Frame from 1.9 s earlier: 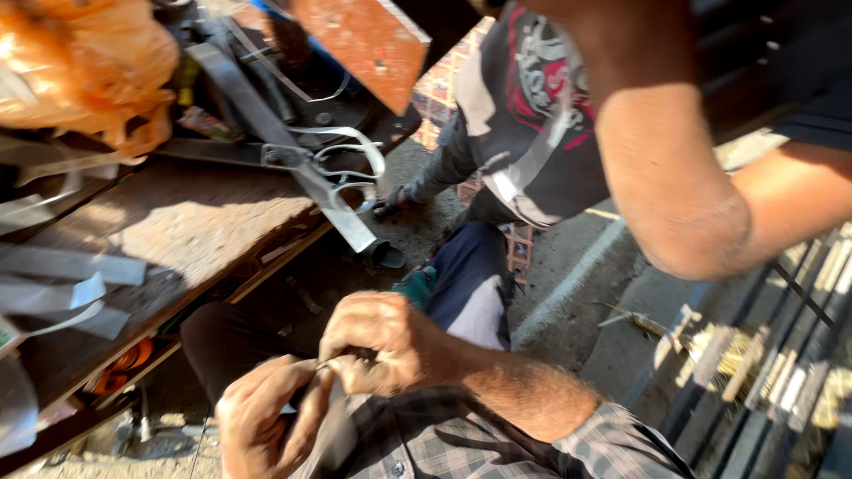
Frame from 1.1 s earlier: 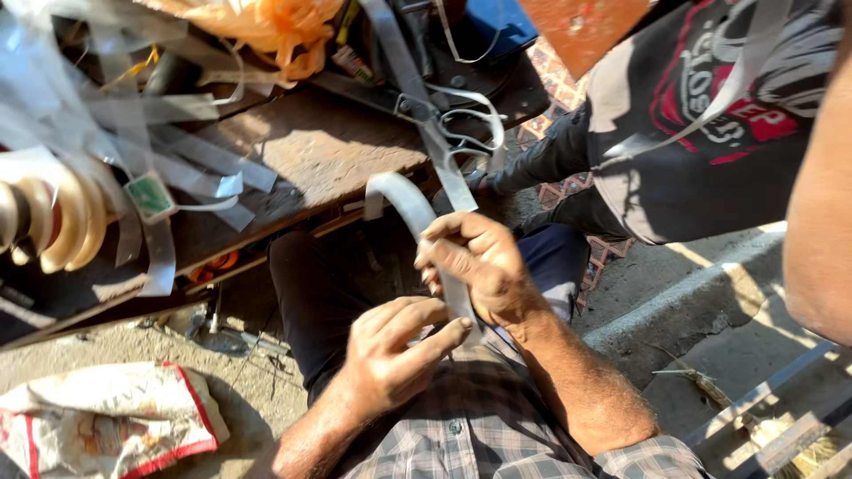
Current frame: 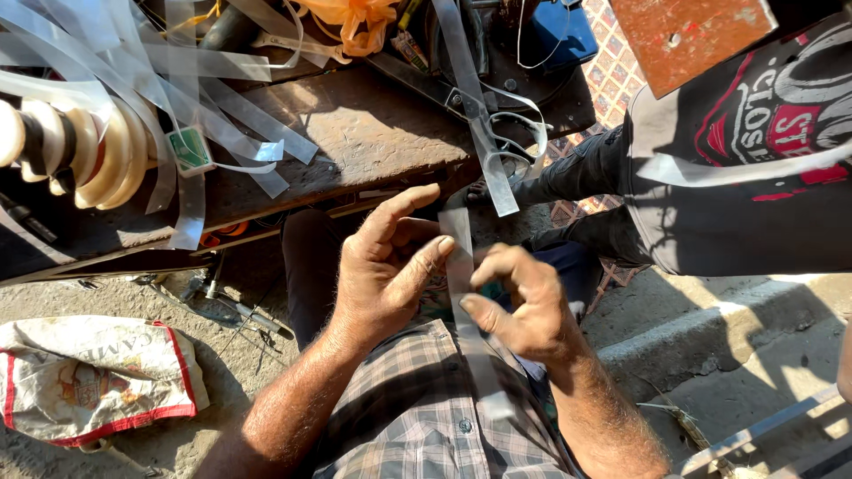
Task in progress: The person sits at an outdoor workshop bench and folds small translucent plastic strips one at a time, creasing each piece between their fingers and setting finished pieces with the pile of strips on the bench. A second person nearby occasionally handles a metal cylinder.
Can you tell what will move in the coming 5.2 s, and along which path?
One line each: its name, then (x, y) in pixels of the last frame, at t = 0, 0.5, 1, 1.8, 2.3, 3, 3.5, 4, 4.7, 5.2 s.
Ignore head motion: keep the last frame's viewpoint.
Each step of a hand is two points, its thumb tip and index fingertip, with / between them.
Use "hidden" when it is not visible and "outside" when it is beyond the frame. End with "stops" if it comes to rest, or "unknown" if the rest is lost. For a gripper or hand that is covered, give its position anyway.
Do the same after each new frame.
translucent plastic strip: (467, 309) (459, 304) (456, 304) (450, 311) (447, 307) (453, 322) (473, 357) (463, 361) (406, 238) (462, 64)
left hand: (448, 248)/(437, 193) (448, 295)/(450, 275) (455, 295)/(452, 268) (455, 304)/(451, 290) (445, 303)/(437, 289) (444, 301)/(442, 302) (441, 315)/(436, 293) (444, 287)/(427, 273) (375, 232)/(378, 221) (359, 207)/(334, 154)
right hand: (469, 302)/(477, 281) (475, 284)/(467, 266) (472, 294)/(474, 274) (464, 297)/(471, 281) (452, 294)/(457, 282) (466, 300)/(461, 282) (449, 300)/(447, 281) (461, 264)/(464, 256) (449, 272)/(444, 250) (508, 106)/(506, 111)

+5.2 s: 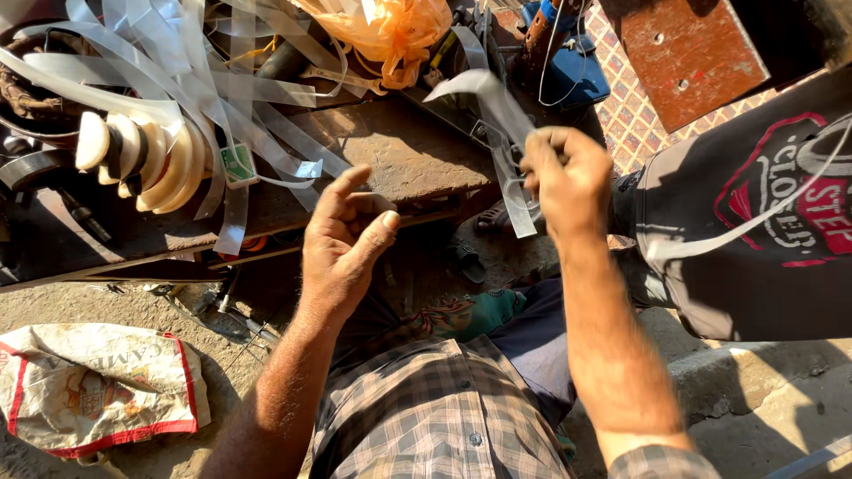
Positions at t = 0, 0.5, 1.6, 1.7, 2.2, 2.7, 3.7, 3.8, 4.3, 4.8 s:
translucent plastic strip: (495, 100) (502, 79) (526, 146) (528, 147) (516, 56) (520, 103) stops
translucent plastic strip: hidden hidden hidden hidden hidden hidden (321, 52) (353, 113) (501, 361) (392, 274)
left hand: (392, 222)/(371, 174) (386, 277)/(373, 245) (358, 228)/(341, 207) (348, 233)/(330, 212) (337, 242)/(321, 226) (304, 213)/(290, 201) (323, 62)/(335, 39) (357, 117)/(371, 110) (487, 353)/(493, 340) (374, 238)/(347, 193)
right hand: (529, 139)/(527, 143) (516, 79)/(528, 78) (532, 168)/(546, 150) (531, 160)/(544, 145) (531, 65)/(534, 68) (520, 150)/(540, 139) (460, 290)/(469, 268) (465, 277)/(478, 254) (435, 323)/(427, 306) (485, 322)/(483, 298)

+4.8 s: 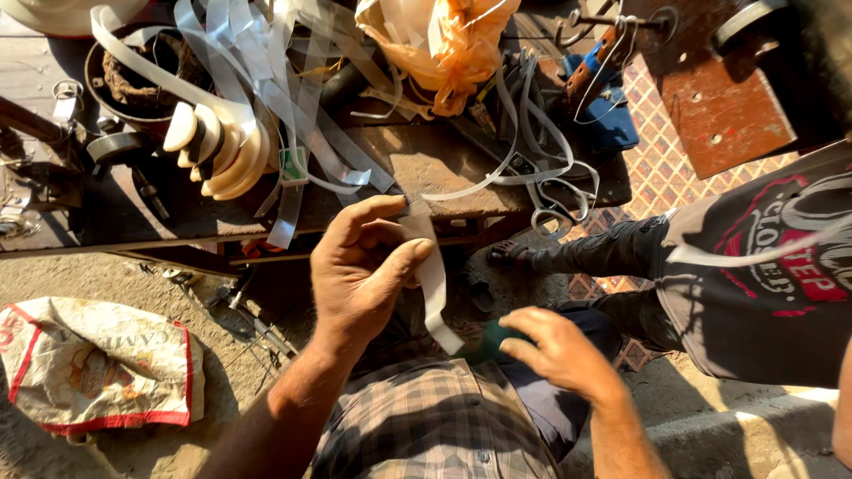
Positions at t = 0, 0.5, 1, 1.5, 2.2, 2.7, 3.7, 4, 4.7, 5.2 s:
translucent plastic strip: (433, 282) (482, 322) (489, 319) (476, 329) (467, 331) (466, 329) (462, 336) (462, 334) (477, 329) (486, 335)
long translucent plastic strip: (765, 253) (765, 253) (765, 253) (765, 253) (765, 253) outside outside outside outside outside
left hand: (421, 247)/(402, 204) (488, 308)/(483, 273) (467, 302)/(475, 288) (453, 312)/(453, 301) (446, 317)/(447, 305) (449, 318)/(450, 306) (448, 320)/(447, 309) (445, 317)/(447, 305) (464, 320)/(471, 290) (499, 302)/(518, 291)
right hand: (502, 345)/(501, 322) (503, 291)/(491, 276) (496, 291)/(487, 282) (482, 307)/(475, 297) (810, 323)/(745, 220) (765, 298)/(850, 254) (785, 279)/(846, 282) (833, 282)/outside (827, 283)/outside (836, 290)/outside

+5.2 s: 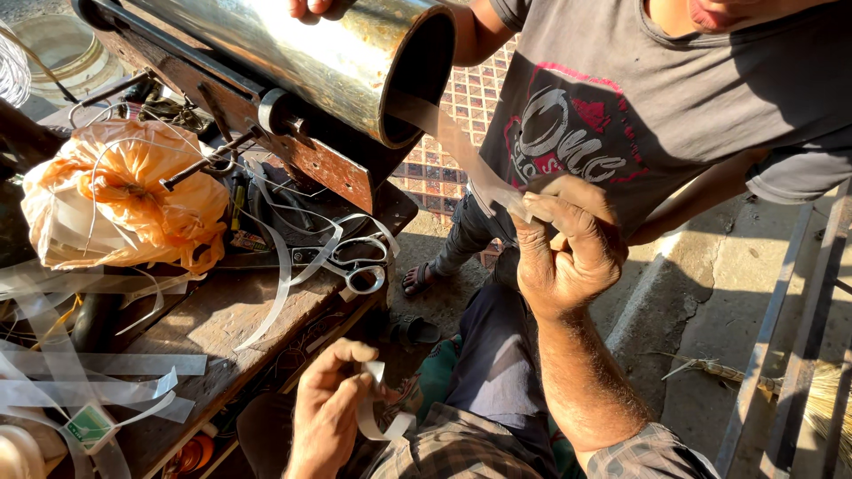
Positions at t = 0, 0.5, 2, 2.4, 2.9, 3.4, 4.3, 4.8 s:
translucent plastic strip: (370, 415) (422, 442) (458, 328) (454, 357) (428, 343) (399, 327) hidden hidden
long translucent plastic strip: (459, 149) (491, 166) (614, 257) (581, 279) (561, 263) (562, 310) (536, 319) (522, 319)
left hand: (361, 378)/(369, 355) (422, 348)/(431, 330) (527, 217)/(533, 211) (557, 257)/(552, 263) (532, 286)/(518, 230) (531, 308)/(537, 295) (508, 331)/(531, 311) (492, 340)/(498, 313)
right hand: (512, 210)/(537, 201) (584, 209)/(586, 216) (734, 313)/(753, 319) (647, 365)/(655, 285) (588, 290)/(607, 285) (575, 334)/(582, 313) (541, 339)/(555, 325) (545, 343)/(556, 327)

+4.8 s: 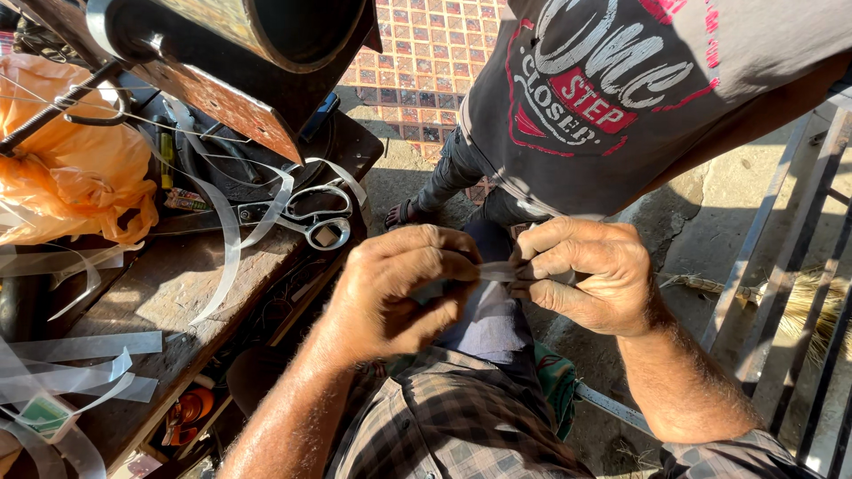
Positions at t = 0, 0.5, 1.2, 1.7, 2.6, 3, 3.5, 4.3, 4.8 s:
translucent plastic strip: hidden hidden (420, 258) (417, 345) (448, 322) (453, 325) (455, 326) (396, 356) (353, 397)
long translucent plastic strip: (498, 271) (495, 259) (506, 258) (519, 257) (536, 325) (535, 329) (539, 328) (514, 209) (502, 154)
left hand: (463, 301)/(467, 272) (391, 284)/(393, 265) (479, 283)/(474, 218) (503, 259)/(507, 242) (514, 226)/(520, 218) (512, 214)/(529, 213) (531, 223)/(540, 219) (422, 269)/(424, 270) (362, 320)/(369, 318)
right hand: (525, 294)/(537, 276) (591, 268)/(596, 258) (513, 277)/(515, 240) (519, 265)/(533, 239) (536, 245)/(540, 223) (542, 237)/(547, 220) (548, 243)/(554, 225) (473, 67)/(473, 42) (503, 34)/(514, 21)

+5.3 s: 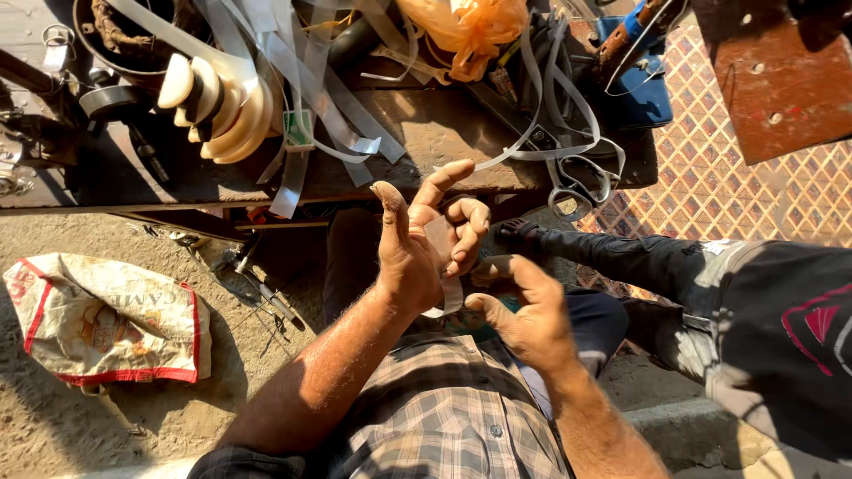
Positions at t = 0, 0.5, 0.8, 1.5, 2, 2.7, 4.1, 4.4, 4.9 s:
translucent plastic strip: (449, 282) (407, 278) (385, 278) (423, 273) (423, 265) (393, 325) (569, 298) (517, 270) (485, 265)
left hand: (371, 187)/(470, 167) (286, 173)/(369, 150) (243, 176)/(304, 168) (333, 215)/(338, 184) (457, 376)/(475, 309) (398, 335)/(410, 324) (606, 228)/(631, 245) (540, 210)/(565, 233) (503, 230)/(517, 245)
right hand: (468, 302)/(479, 276) (462, 350)/(458, 343) (470, 358)/(464, 344) (555, 312)/(566, 305) (470, 344)/(480, 338) (520, 262)/(541, 247) (452, 345)/(469, 330) (464, 342)/(464, 328) (518, 266)/(518, 258)

